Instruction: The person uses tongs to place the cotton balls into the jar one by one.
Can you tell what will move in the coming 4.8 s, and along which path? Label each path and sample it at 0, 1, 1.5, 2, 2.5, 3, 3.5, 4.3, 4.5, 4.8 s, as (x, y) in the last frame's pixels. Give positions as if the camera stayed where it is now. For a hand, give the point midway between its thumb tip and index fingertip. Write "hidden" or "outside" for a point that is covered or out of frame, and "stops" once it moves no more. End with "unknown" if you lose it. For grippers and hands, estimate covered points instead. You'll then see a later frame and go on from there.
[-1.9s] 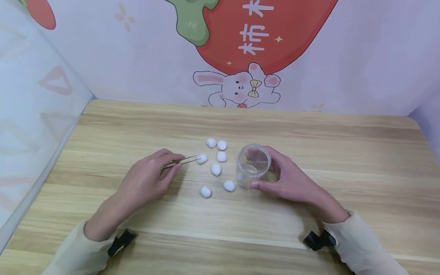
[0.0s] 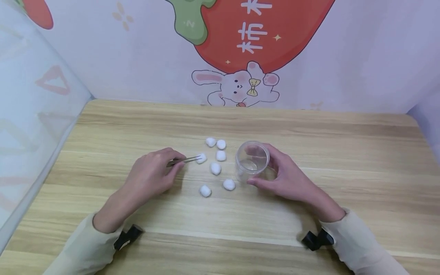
metal tweezers: (181, 160) (180, 156) (182, 155) (183, 154) (177, 152) (198, 150) (204, 148) (214, 151) stops
white cotton ball: (201, 158) (205, 153) (207, 151) (210, 150) (206, 146) (227, 146) (235, 144) (244, 150) stops
left hand: (183, 164) (183, 158) (186, 158) (186, 156) (183, 155) (200, 151) (207, 149) (219, 153) stops

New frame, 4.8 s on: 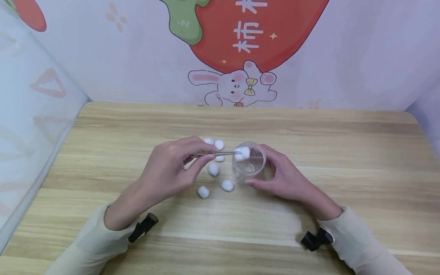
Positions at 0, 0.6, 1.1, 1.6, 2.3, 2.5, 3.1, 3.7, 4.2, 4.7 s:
metal tweezers: (211, 154) (213, 154) (209, 150) (201, 148) (180, 184) (181, 193) (178, 193) (180, 193) (180, 190) (178, 186)
clear plastic jar: (248, 163) (248, 163) (247, 155) (244, 144) stops
left hand: (216, 156) (216, 155) (213, 151) (204, 150) (182, 187) (182, 197) (182, 196) (182, 198) (182, 193) (182, 189)
right hand: (244, 167) (245, 166) (245, 157) (240, 147) stops

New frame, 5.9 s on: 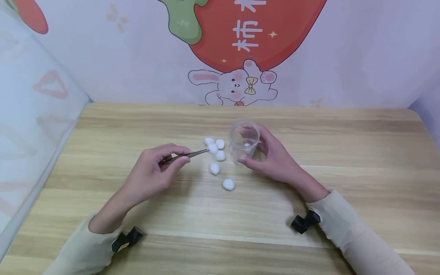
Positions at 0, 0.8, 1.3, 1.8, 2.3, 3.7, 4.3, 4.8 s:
metal tweezers: (186, 156) (195, 137) (202, 135) (206, 135) (206, 135) (208, 141) (199, 151) (192, 166)
white cotton ball: (213, 148) (224, 129) (231, 127) (235, 128) (235, 128) (235, 134) stops
left hand: (190, 160) (200, 140) (207, 138) (210, 137) (211, 137) (212, 145) (203, 154) (194, 169)

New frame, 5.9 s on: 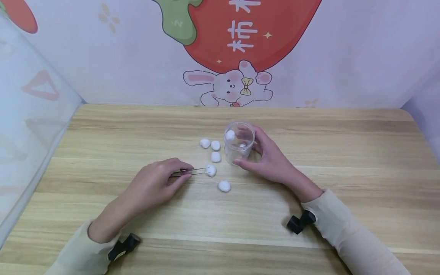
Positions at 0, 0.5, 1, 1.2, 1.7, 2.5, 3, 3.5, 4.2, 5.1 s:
metal tweezers: (189, 172) (190, 172) (189, 172) (189, 171) (189, 168) (186, 154) (190, 136) (201, 134) (203, 138) (199, 137)
white cotton ball: (210, 170) (211, 170) (211, 169) (212, 169) (213, 165) (213, 146) (218, 127) (230, 126) (231, 131) hidden
left hand: (191, 175) (192, 175) (191, 173) (192, 173) (191, 170) (189, 156) (194, 140) (206, 137) (208, 141) (204, 139)

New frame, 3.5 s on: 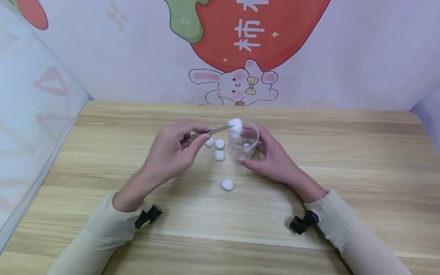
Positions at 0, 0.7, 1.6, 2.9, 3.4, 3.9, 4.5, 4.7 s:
metal tweezers: (206, 133) (208, 136) (204, 135) (185, 146) (189, 145) stops
left hand: (211, 136) (213, 139) (209, 137) (187, 148) (191, 147) stops

